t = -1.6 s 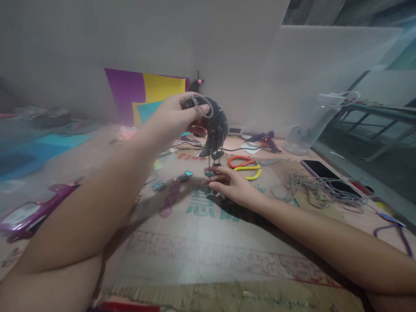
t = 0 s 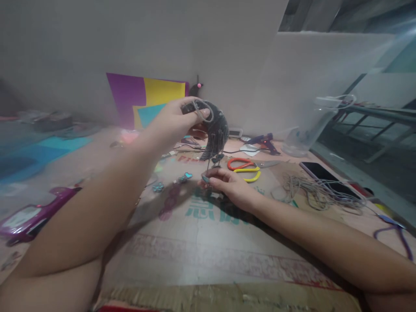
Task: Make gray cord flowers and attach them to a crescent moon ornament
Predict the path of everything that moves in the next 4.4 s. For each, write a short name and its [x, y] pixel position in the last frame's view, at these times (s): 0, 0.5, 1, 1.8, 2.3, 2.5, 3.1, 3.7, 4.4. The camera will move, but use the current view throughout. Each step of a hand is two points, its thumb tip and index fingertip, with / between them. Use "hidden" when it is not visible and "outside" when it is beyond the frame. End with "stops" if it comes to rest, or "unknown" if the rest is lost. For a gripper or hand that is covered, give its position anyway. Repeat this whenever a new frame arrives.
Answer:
gray crescent ornament with dangling flowers: [218, 133] [214, 132] [212, 129] [220, 132] [218, 125] [216, 124] [213, 124] [213, 126] [204, 132]
left hand: [213, 113]/[211, 114] [209, 115]/[208, 115] [206, 110]/[206, 112] [222, 108]/[214, 105] [214, 106]/[210, 99] [213, 104]/[207, 99] [213, 106]/[205, 101] [213, 106]/[204, 103] [201, 117]/[200, 116]
right hand: [208, 180]/[206, 176] [206, 183]/[205, 175] [210, 172]/[206, 170] [234, 134]/[220, 141] [218, 171]/[199, 167] [214, 175]/[201, 167] [208, 188]/[202, 174] [207, 181]/[207, 176] [203, 182]/[201, 175]

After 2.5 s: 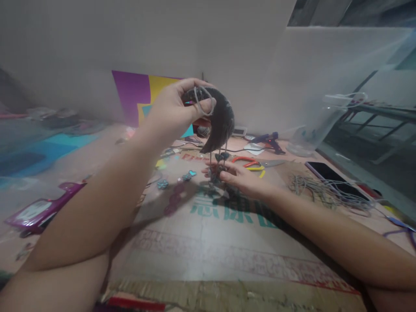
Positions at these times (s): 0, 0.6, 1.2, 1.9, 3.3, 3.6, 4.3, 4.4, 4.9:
gray crescent ornament with dangling flowers: [222, 122] [219, 122] [218, 124] [209, 130] [200, 153] stops
gray and turquoise cord flower: hidden hidden hidden hidden hidden hidden [249, 193] [248, 191] [252, 183]
left hand: [221, 101]/[214, 96] [220, 103]/[212, 98] [221, 103]/[211, 100] [207, 115]/[205, 114] [200, 172]/[203, 175] unknown
right hand: [220, 174]/[206, 165] [212, 186]/[207, 172] [212, 180]/[211, 175] [207, 180]/[206, 173] [248, 212]/[233, 209] [255, 200]/[241, 191] [250, 197]/[244, 191] [250, 192]/[245, 191] [256, 183]/[253, 181]

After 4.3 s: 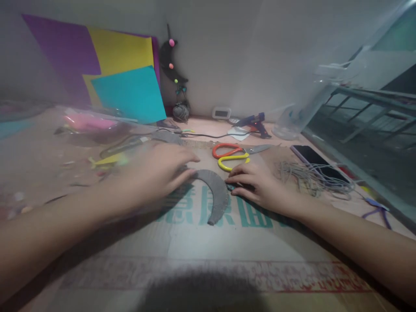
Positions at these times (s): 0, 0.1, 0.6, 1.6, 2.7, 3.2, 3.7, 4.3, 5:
gray and turquoise cord flower: [231, 185] [229, 183] [233, 174] [235, 185] stops
length of gray cord: hidden hidden hidden hidden hidden [246, 167] [250, 160] [244, 161] [168, 145]
right hand: [231, 191]/[225, 184] [232, 186]/[226, 184] [238, 175]/[235, 173] [261, 154]/[259, 159] [224, 178]/[221, 180] [252, 163]/[256, 170] [247, 150]/[248, 153] [249, 152]/[244, 154] [167, 129]/[166, 132]

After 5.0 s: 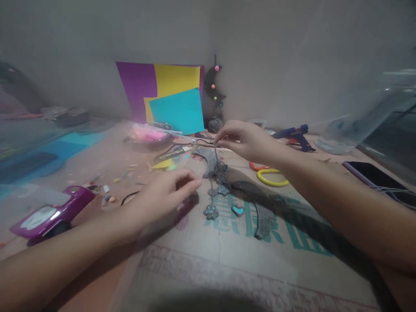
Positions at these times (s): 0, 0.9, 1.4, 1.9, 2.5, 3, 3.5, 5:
gray crescent ornament with dangling flowers: [211, 161] [211, 161] [213, 161] [214, 160] [204, 60] [264, 37] [236, 45] [227, 90]
length of gray cord: [216, 156] [216, 158] [226, 154] [277, 141] [302, 140] [266, 160] [272, 156] [274, 152]
left hand: [203, 183]/[198, 189] [209, 194]/[210, 198] [202, 159]/[201, 157] [207, 156]/[203, 152] [204, 9]/outside outside outside [213, 44]/[207, 21]
right hand: [217, 142]/[214, 145] [221, 140]/[219, 143] [230, 141]/[229, 145] [280, 118]/[288, 140] [295, 115]/[297, 133] [239, 144]/[233, 145] [250, 135]/[246, 143] [274, 137]/[254, 135]

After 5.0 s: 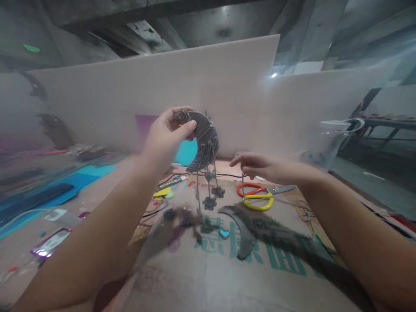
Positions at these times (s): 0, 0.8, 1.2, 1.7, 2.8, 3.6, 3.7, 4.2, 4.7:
gray crescent ornament with dangling flowers: [207, 141] [208, 184] [209, 185] [210, 183] [208, 180] stops
length of gray cord: [243, 180] [228, 184] [227, 183] [222, 186] [212, 186] [208, 189] stops
left hand: [195, 124]/[192, 114] [198, 180]/[200, 178] [207, 188]/[210, 179] [204, 188]/[210, 189] [210, 209]/[213, 210] [209, 217]/[214, 216] [212, 222]/[215, 217] [213, 224]/[216, 215] [203, 221]/[211, 225]
right hand: [239, 170]/[230, 168] [227, 172]/[221, 170] [228, 169]/[224, 168] [224, 169]/[217, 169] [212, 175]/[213, 177] [206, 178]/[207, 178] [207, 178]/[207, 179] stops

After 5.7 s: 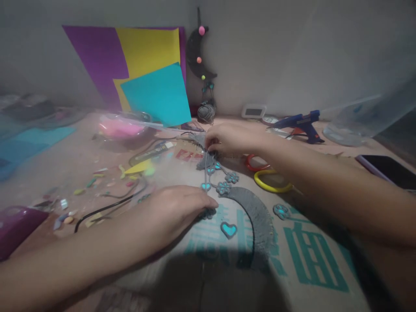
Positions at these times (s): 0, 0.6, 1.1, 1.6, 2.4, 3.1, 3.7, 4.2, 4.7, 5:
left hand: [201, 208]/[216, 211] [211, 212]/[208, 211] [212, 217]/[208, 214] [212, 215]/[208, 215] [209, 210]/[209, 210] [205, 208]/[209, 201] [207, 207]/[211, 205] [207, 207]/[212, 205] [200, 200]/[211, 194] [195, 162]/[199, 157]

